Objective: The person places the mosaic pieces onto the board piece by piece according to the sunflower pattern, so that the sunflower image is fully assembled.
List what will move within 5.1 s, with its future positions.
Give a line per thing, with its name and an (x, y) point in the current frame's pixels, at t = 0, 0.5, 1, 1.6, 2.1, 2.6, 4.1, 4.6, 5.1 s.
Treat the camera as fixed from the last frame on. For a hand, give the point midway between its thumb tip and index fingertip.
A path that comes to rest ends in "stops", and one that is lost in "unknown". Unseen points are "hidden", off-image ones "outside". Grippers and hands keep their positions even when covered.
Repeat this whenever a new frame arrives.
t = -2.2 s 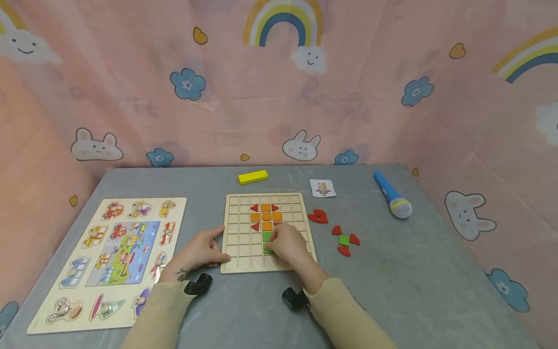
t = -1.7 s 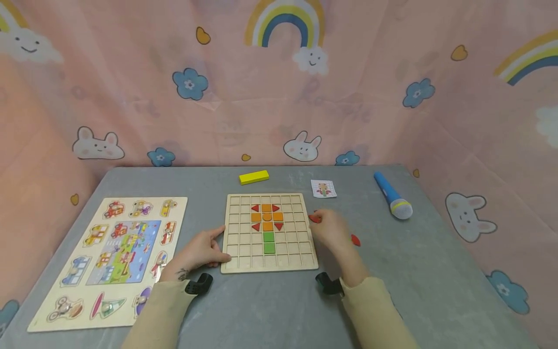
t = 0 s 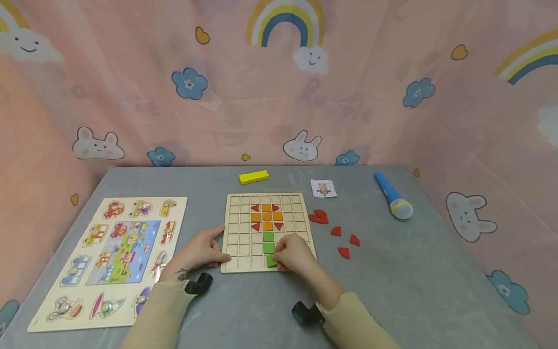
red quarter-circle tile: (324, 220) (324, 220) hidden hidden (297, 224) (280, 238) stops
red quarter-circle tile: (320, 212) (320, 212) (320, 212) (320, 212) (320, 212) (320, 212) hidden (292, 236) (289, 236)
right hand: (281, 256) (280, 256) (326, 217) (332, 221) (307, 220) (288, 234) (323, 215) (298, 233) (298, 235)

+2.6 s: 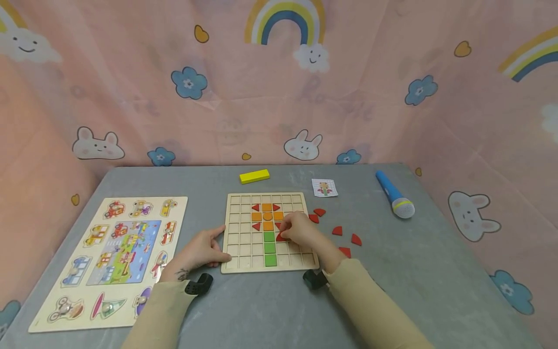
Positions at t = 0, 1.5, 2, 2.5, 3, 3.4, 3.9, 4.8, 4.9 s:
red quarter-circle tile: (320, 211) hidden (292, 236) stops
red quarter-circle tile: (314, 218) (314, 218) (314, 218) (314, 218) (314, 218) (314, 219) (310, 218) (281, 248) (281, 248)
right hand: (289, 234) (324, 215) (299, 233) (298, 235) (323, 205) (322, 221) (319, 221) (290, 243) (290, 241)

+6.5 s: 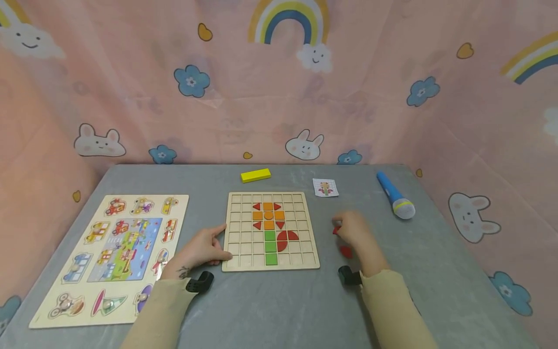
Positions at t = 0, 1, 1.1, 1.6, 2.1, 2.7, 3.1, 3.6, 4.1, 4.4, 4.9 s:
red quarter-circle tile: (337, 231) (262, 229) (260, 232) (256, 236) stops
red quarter-circle tile: (357, 240) (357, 240) (357, 240) (357, 240) (357, 240) (357, 240) (356, 239) (354, 239) (288, 216) (247, 233) (245, 238)
right hand: (345, 224) (275, 227) (271, 230) (268, 235) (271, 234) (275, 229) (343, 220) (363, 240) (295, 217) (259, 231) (254, 238)

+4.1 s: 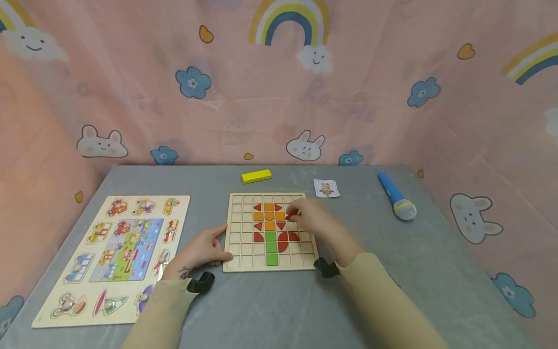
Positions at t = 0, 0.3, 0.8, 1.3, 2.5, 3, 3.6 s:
red quarter-circle tile: (289, 216) (248, 233) stops
red quarter-circle tile: (346, 253) (346, 253) (346, 253) (346, 253) (308, 232) (259, 246) hidden
right hand: (296, 218) (260, 232) (254, 238) (266, 224) (316, 234) (268, 245) unknown

